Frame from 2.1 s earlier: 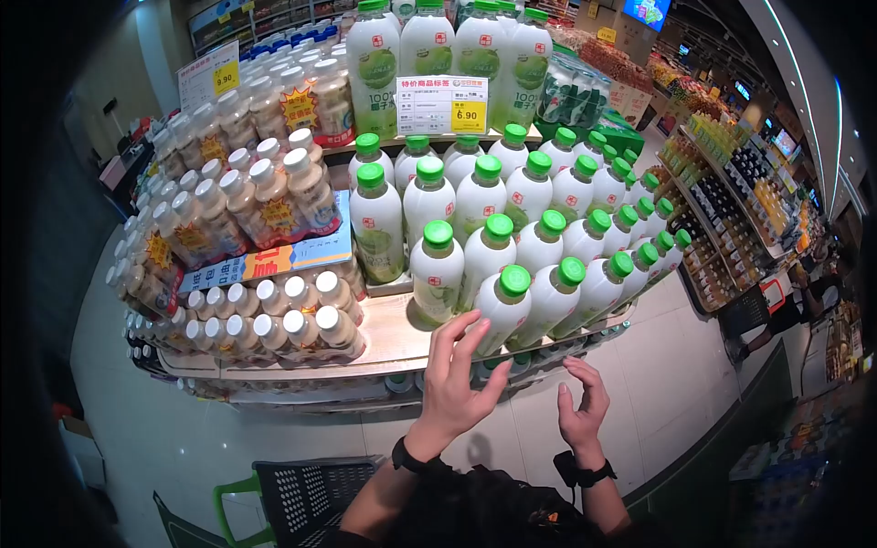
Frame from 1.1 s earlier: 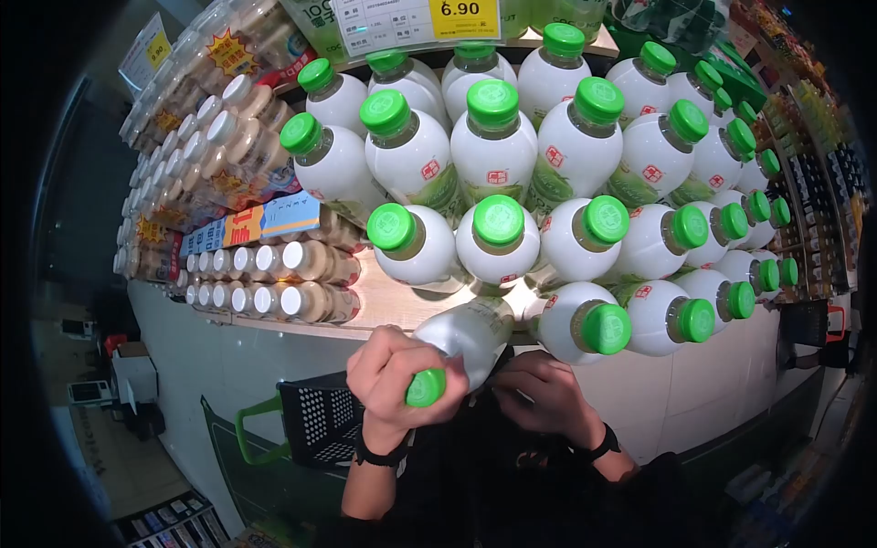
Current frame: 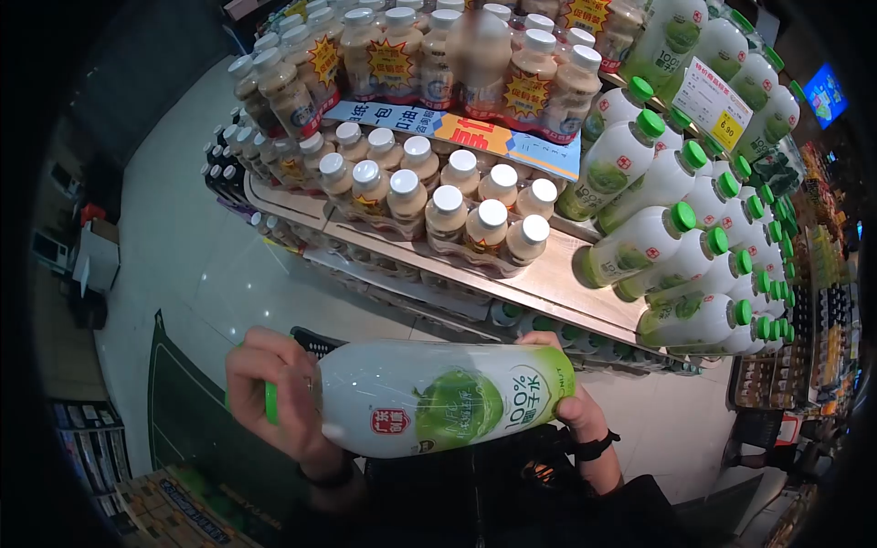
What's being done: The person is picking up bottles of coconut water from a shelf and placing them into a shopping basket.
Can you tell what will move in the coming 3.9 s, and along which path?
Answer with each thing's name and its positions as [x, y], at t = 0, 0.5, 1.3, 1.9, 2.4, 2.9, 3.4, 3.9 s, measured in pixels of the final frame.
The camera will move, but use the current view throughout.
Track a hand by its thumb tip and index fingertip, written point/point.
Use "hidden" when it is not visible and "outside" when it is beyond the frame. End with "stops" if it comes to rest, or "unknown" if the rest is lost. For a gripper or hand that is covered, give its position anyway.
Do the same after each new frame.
white coconut water bottle with green cap: [432, 397] [410, 378] [336, 403] [317, 382] [353, 391] [394, 380] [411, 374] [404, 372]
left hand: [281, 365]/[287, 365] [280, 318]/[298, 339] [245, 414]/[244, 382] [320, 385]/[305, 382] [357, 396]/[344, 395] [403, 385]/[390, 380] [422, 375]/[408, 372] [420, 392]/[405, 385]
right hand: [566, 401]/[522, 333] [504, 429]/[501, 420] [449, 447]/[419, 378] [483, 388]/[489, 337] [479, 398]/[484, 367] [501, 420]/[499, 405] [502, 406]/[506, 396] [499, 411]/[498, 396]

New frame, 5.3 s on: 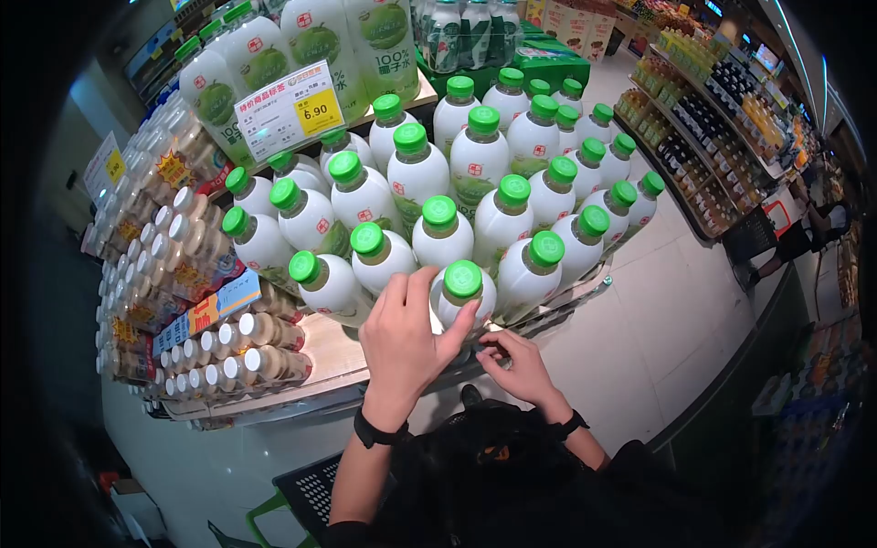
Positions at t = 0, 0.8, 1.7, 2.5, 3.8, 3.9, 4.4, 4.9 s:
white coconut water bottle with green cap: [459, 300] [406, 340] [264, 489] [220, 526] [212, 517] [215, 523] [214, 528] [230, 538]
left hand: [466, 298]/[432, 268] [367, 345]/[347, 351] [205, 479]/[210, 478] [200, 529]/[211, 523] [194, 526]/[207, 521] [201, 542]/[209, 530] [200, 540]/[210, 530] outside/[222, 540]
right hand: [482, 354]/[483, 338] [450, 374]/[450, 362] [373, 485]/[325, 440] [275, 529]/[261, 473] [278, 518]/[250, 471] [287, 518]/[263, 466] [298, 533]/[257, 498] [293, 533]/[279, 500]

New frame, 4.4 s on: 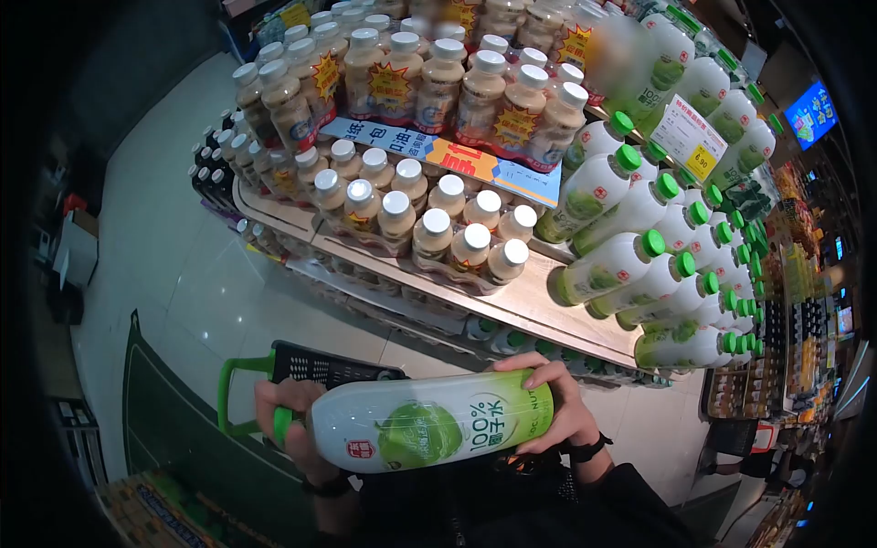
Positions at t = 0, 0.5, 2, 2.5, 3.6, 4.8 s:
white coconut water bottle with green cap: [425, 421] [402, 439] [377, 402] [380, 393] [384, 397] hidden
left hand: [293, 422]/[299, 399] [300, 449]/[301, 420] [387, 412]/[378, 411] [395, 405]/[389, 396] [403, 419]/[390, 424] [672, 348]/[665, 348]
right hand: [509, 447]/[516, 385] [504, 447]/[453, 391] [496, 424]/[500, 414] [501, 421]/[496, 409] [501, 428]/[498, 416] [710, 354]/[717, 349]

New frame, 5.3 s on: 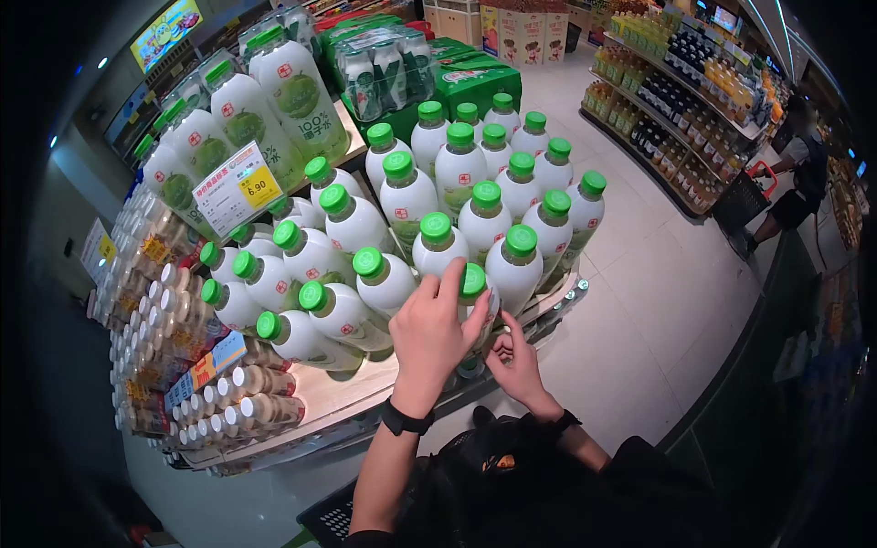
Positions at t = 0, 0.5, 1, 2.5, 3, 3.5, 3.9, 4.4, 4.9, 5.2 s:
white coconut water bottle with green cap: [470, 308] [436, 325] [385, 418] [325, 504] [306, 522] [288, 532] outside [378, 536] [397, 519] [405, 518]
left hand: [484, 290]/[461, 257] [436, 331]/[410, 313] [291, 453]/[276, 421] outside/[245, 535] outside/[237, 542] outside outside [381, 540]/[377, 545] [397, 520]/[400, 527] [409, 518]/[408, 525]
right hand: [485, 349]/[498, 309] [475, 361]/[481, 312] [464, 421]/[424, 355] [362, 493]/[334, 432] [337, 517]/[302, 462] [300, 525]/[276, 482] [323, 524]/[322, 507] [355, 524]/[353, 517] [390, 516]/[389, 510] [401, 513]/[402, 506]

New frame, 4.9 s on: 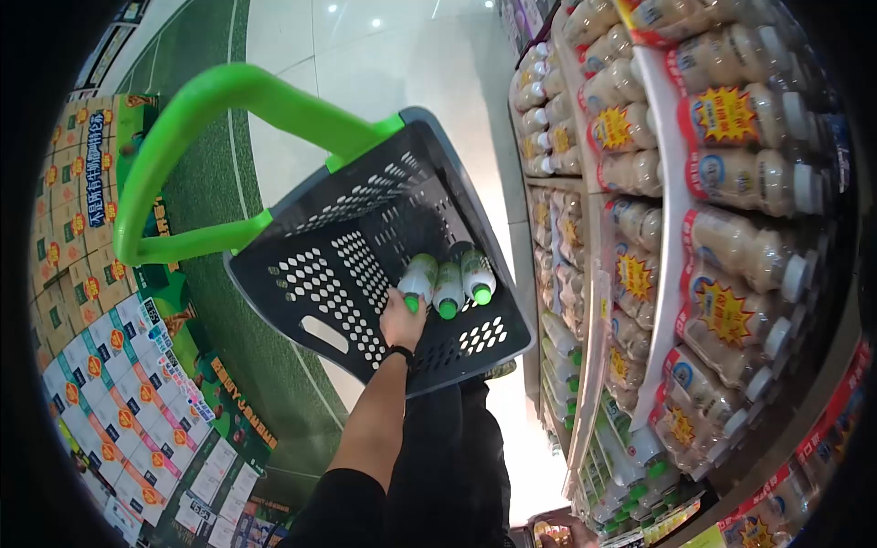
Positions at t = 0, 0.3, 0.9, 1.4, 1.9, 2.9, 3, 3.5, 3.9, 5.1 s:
white coconut water bottle with green cap: [418, 281] [416, 289] [423, 297] [423, 302] stops
left hand: [421, 294]/[400, 292] [420, 305]/[402, 299] [428, 325]/[415, 310] [428, 331]/[407, 302] [432, 346]/[408, 322] outside outside outside unknown
right hand: [548, 538]/[554, 521] [545, 537]/[550, 521] [549, 516]/[553, 501] [555, 510]/[551, 499] [569, 529]/[555, 515] unknown

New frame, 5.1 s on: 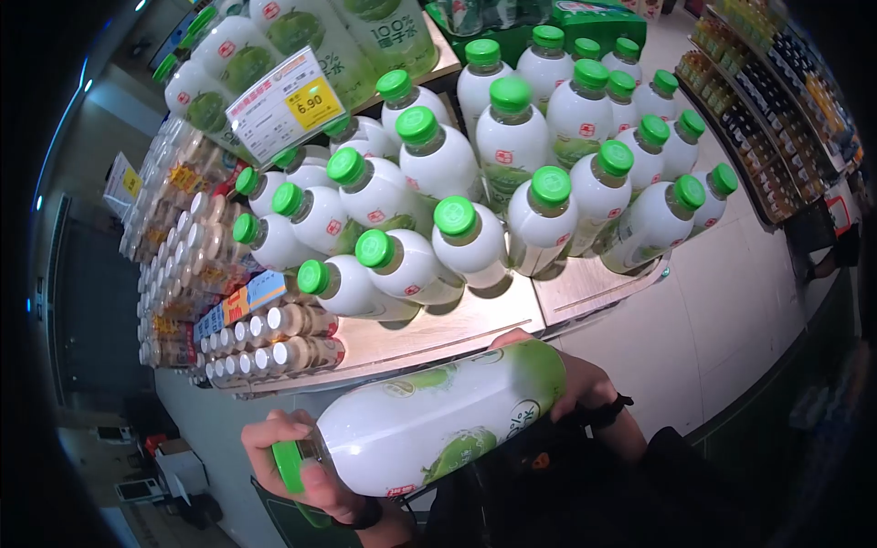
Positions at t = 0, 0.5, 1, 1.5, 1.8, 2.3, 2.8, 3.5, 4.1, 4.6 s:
white coconut water bottle with green cap: [432, 421] [413, 442] [415, 436] [431, 438] [445, 421] [448, 450] [426, 469] [400, 479] [433, 431] [436, 428]
left hand: [308, 470]/[291, 428] [302, 475]/[306, 463] [339, 503]/[310, 441] [388, 532]/[319, 452] [328, 487]/[338, 428] [331, 516]/[336, 477] [322, 514]/[326, 504] [378, 486]/[373, 492] [416, 436]/[409, 437] [416, 429]/[408, 430]
right hand: [552, 426]/[489, 347] [476, 442]/[445, 376] [482, 462]/[458, 407] [487, 441]/[461, 353] [496, 445]/[485, 344] [490, 469]/[469, 392] [424, 478]/[395, 443] [389, 451]/[387, 445] [439, 443]/[436, 437] [438, 439]/[438, 433]

